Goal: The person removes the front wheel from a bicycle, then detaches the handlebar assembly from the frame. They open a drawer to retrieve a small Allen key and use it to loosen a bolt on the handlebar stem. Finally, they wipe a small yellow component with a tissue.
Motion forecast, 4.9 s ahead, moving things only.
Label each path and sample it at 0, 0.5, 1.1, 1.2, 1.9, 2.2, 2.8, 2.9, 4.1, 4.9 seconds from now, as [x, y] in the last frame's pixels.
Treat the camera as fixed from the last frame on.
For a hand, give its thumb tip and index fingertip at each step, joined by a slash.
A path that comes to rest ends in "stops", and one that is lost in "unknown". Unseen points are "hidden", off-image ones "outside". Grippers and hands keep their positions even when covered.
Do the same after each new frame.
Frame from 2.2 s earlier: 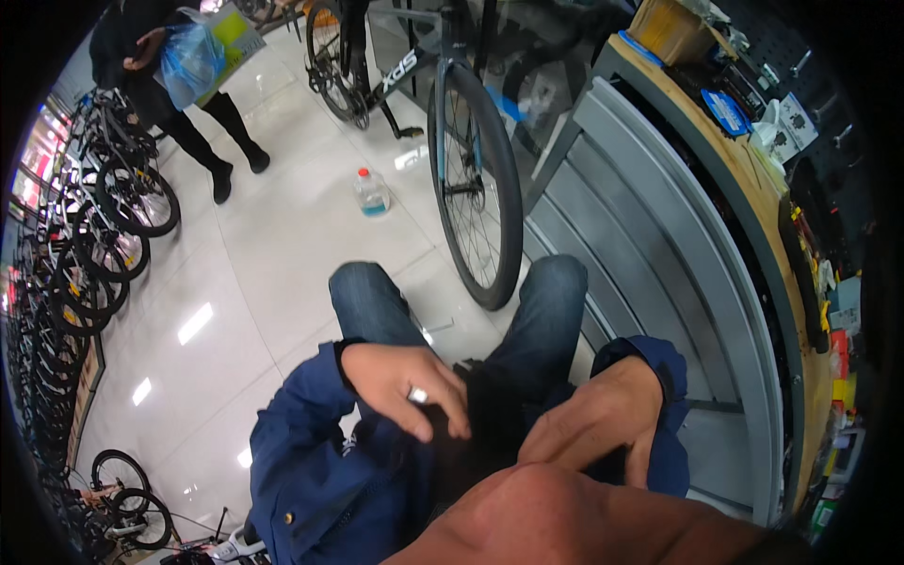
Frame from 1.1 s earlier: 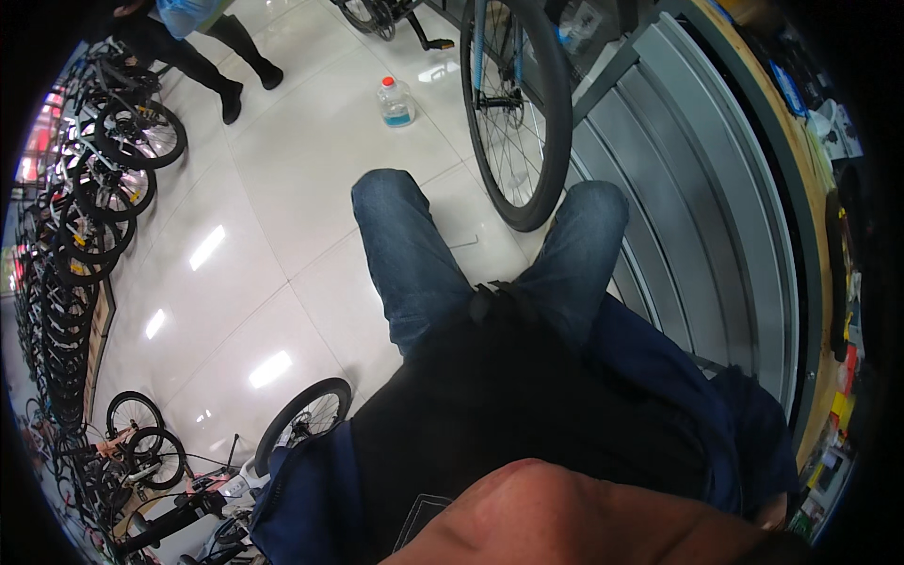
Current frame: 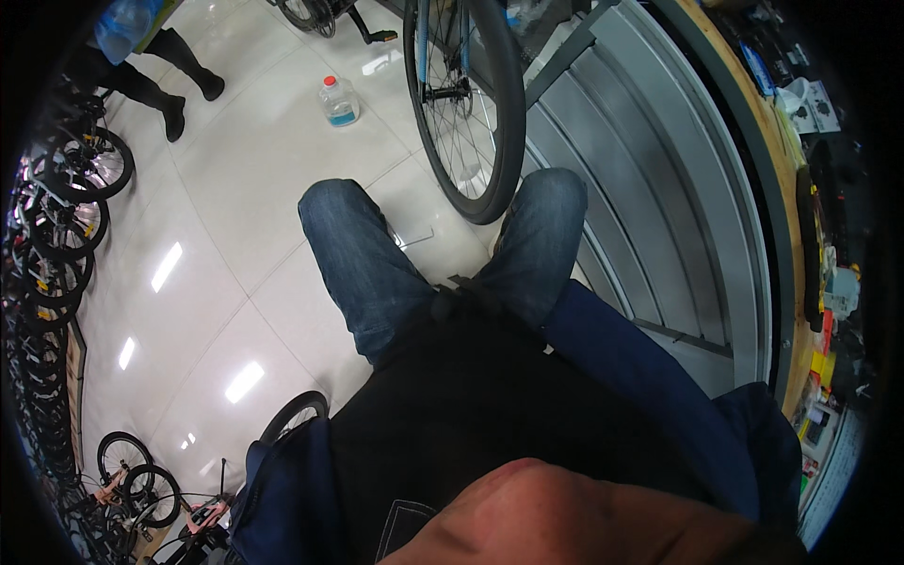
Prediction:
small crumpled white tissue: hidden hidden hidden hidden [359, 198] [339, 226] [338, 243] [340, 233] [310, 251] [298, 238]
left hand: [373, 395]/[379, 402] [351, 373]/[362, 379] [333, 368]/[351, 367] [411, 319]/[427, 317] [400, 198]/[387, 173] [365, 207]/[360, 207] [361, 223]/[355, 217] [365, 212]/[357, 207] [323, 220]/[314, 241] [283, 248]/[284, 220]
right hand: [681, 467]/[642, 445] [721, 427]/[683, 391] [761, 359]/[761, 346] [709, 322]/[709, 301] [360, 179]/[364, 159] [330, 164]/[325, 171] [333, 152]/[318, 170] [310, 188]/[303, 192] [266, 194]/[262, 178] [308, 237]/[301, 227]

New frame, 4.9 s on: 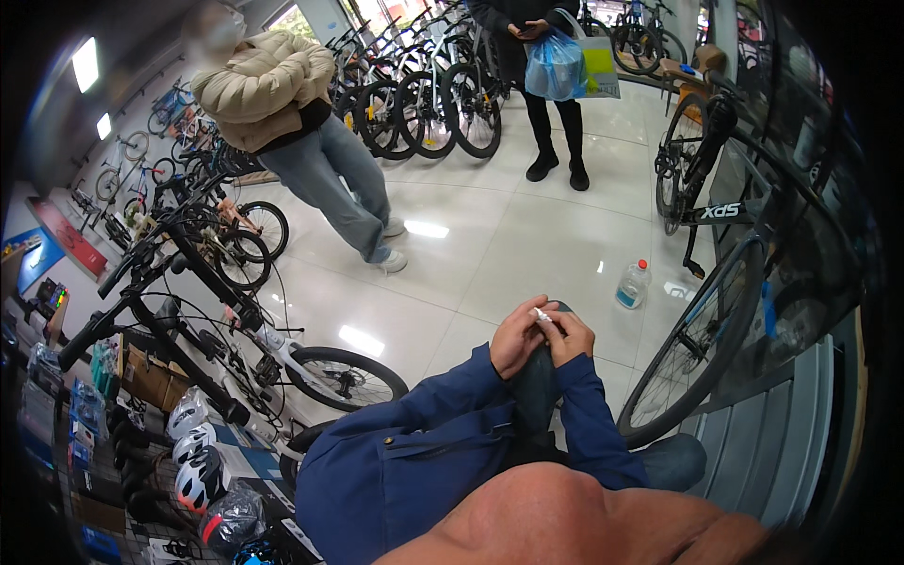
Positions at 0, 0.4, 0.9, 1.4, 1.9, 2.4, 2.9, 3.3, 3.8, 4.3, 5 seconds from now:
small crumpled white tissue: [540, 315] [551, 316] [553, 322] [610, 357] hidden hidden hidden hidden hidden hidden hidden
left hand: [529, 307]/[545, 299] [541, 314]/[549, 311] [548, 322]/[551, 315] [600, 347]/[603, 338] [641, 293]/[642, 289] [612, 286]/[610, 285] [604, 288]/[601, 291] [599, 285]/[598, 286] [594, 278]/[593, 279] [607, 284]/[606, 285] [618, 293]/[615, 296]
right hand: [545, 322]/[548, 313] [554, 321]/[555, 322] [562, 323]/[560, 317] [603, 355]/[606, 343] [657, 452]/[671, 447] [570, 443]/[581, 432] [561, 429]/[559, 430] [571, 431]/[567, 435] [581, 443]/[584, 444] [561, 409]/[569, 398] unknown

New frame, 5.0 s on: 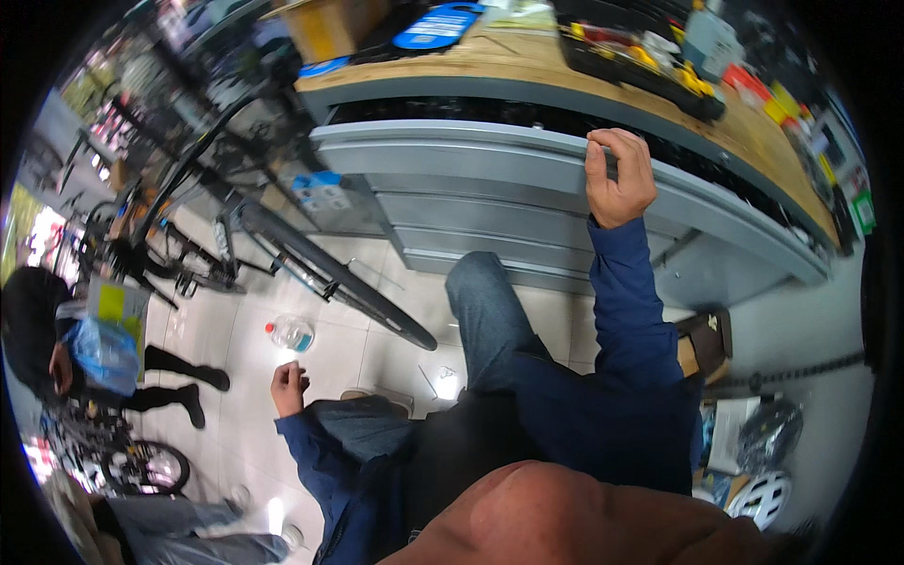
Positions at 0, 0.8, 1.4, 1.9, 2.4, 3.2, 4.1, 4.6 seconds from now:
left hand: [293, 363]/[297, 364] [288, 372]/[292, 372] [276, 359]/[279, 355] [253, 245]/[248, 246] [244, 213]/[252, 224] [234, 233]/[246, 242] [229, 247]/[242, 251] [233, 242]/[246, 248]
right hand: [592, 140]/[598, 134] [623, 200]/[631, 189] [407, 244]/[405, 238] [391, 290]/[391, 283] [385, 287]/[387, 289] [374, 283]/[380, 291] stops

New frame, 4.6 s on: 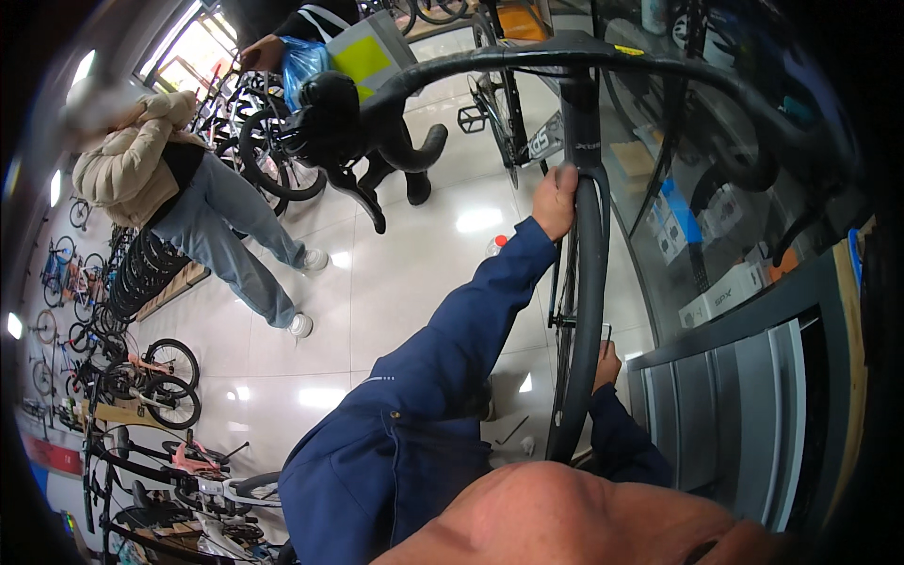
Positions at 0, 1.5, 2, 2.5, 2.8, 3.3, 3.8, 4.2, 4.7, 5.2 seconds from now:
black front bicycle wheel: [579, 319] [555, 323] stops
long silver Allen key: [606, 335] [606, 293] [606, 298] [608, 291] [597, 347] [599, 335] [604, 319] [593, 360] [612, 335] [598, 354]
left hand: [569, 169]/[571, 182] [547, 166]/[570, 176] [550, 168]/[570, 179] [548, 170]/[572, 180] [548, 166]/[569, 178] [545, 162]/[571, 174] [544, 172]/[561, 173] [533, 167]/[557, 167] [544, 163]/[568, 174] [552, 168]/[569, 182]
right hand: [602, 343]/[598, 346] [608, 304]/[596, 294] [609, 320]/[596, 303] [611, 319]/[598, 304] [603, 364]/[585, 357] [603, 346]/[588, 336] [609, 339]/[594, 325] [597, 376]/[589, 375] [617, 316]/[605, 327] [594, 346]/[598, 343]

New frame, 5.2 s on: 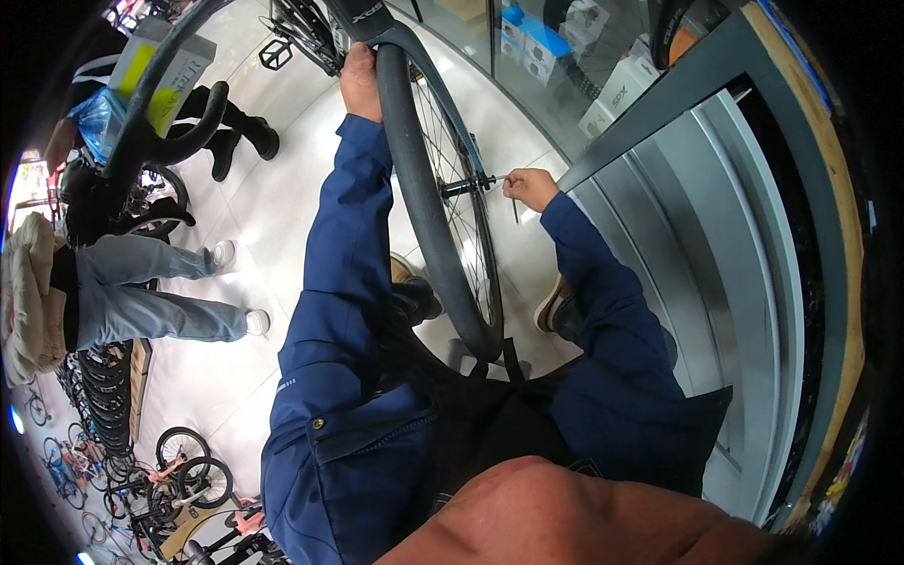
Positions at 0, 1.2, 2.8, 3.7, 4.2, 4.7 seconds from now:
dark grey XDS road bicycle: [356, 17] [357, 19] [345, 33] [329, 32] [359, 26] [348, 19]
black front bicycle wheel: [445, 191] [445, 191] [445, 191] [445, 191] [445, 191] [428, 227]
long silver Allen key: [513, 199] [507, 181] [530, 282] stops
black thru-axle: [473, 184] [472, 186] [531, 160] [554, 235] hidden hidden
left hand: [358, 48]/[388, 51] [354, 49]/[385, 52] [353, 82]/[386, 77] [332, 91]/[364, 80] [364, 81]/[394, 78] [361, 74]/[384, 82]
right hand: [504, 193]/[507, 189] [506, 174]/[501, 185] [554, 148]/[559, 156] [564, 241]/[556, 248] [533, 184]/[531, 182] [437, 310]/[458, 244]

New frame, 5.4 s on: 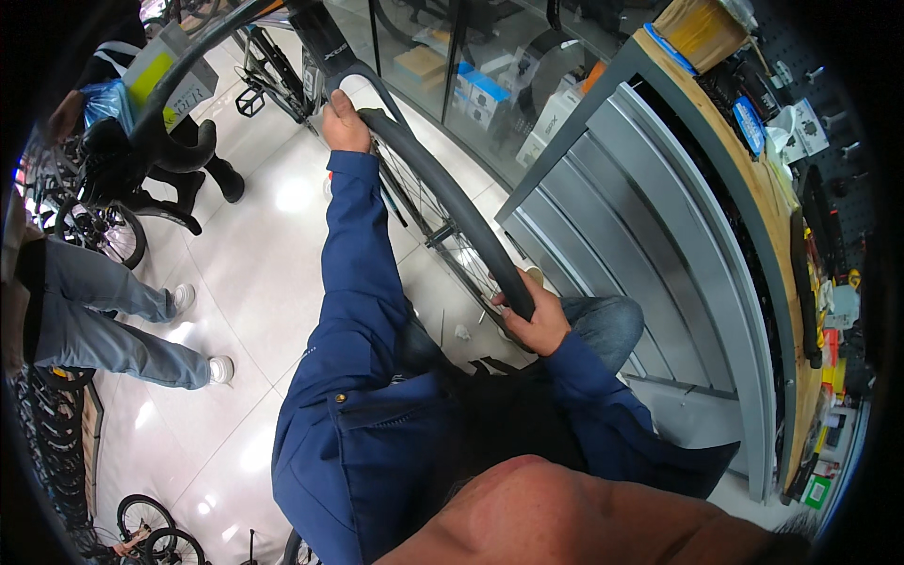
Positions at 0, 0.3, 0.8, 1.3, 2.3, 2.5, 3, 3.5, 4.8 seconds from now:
dark grey XDS road bicycle: [325, 49] [323, 50] [317, 47] [317, 52] [320, 54] [314, 58] [313, 73] [317, 73] [346, 131]
black front bicycle wheel: [445, 230] [463, 241] [497, 265] [568, 264] [455, 143] [450, 120] [442, 104] [446, 98] [463, 98]
left hand: [336, 93]/[348, 109] [336, 92]/[347, 110] [329, 87]/[331, 106] [326, 87]/[323, 105] [327, 97]/[332, 115] [324, 104]/[331, 121] [319, 118]/[332, 138] [324, 122]/[336, 141] [363, 193]/[358, 191]
right hand: [504, 311]/[504, 266] [533, 317]/[530, 283] [604, 334]/[596, 301] [731, 362]/[725, 311] [513, 131]/[519, 113] [502, 105]/[506, 92] [492, 65]/[507, 46] [503, 48]/[515, 32] [388, 209]/[394, 208]

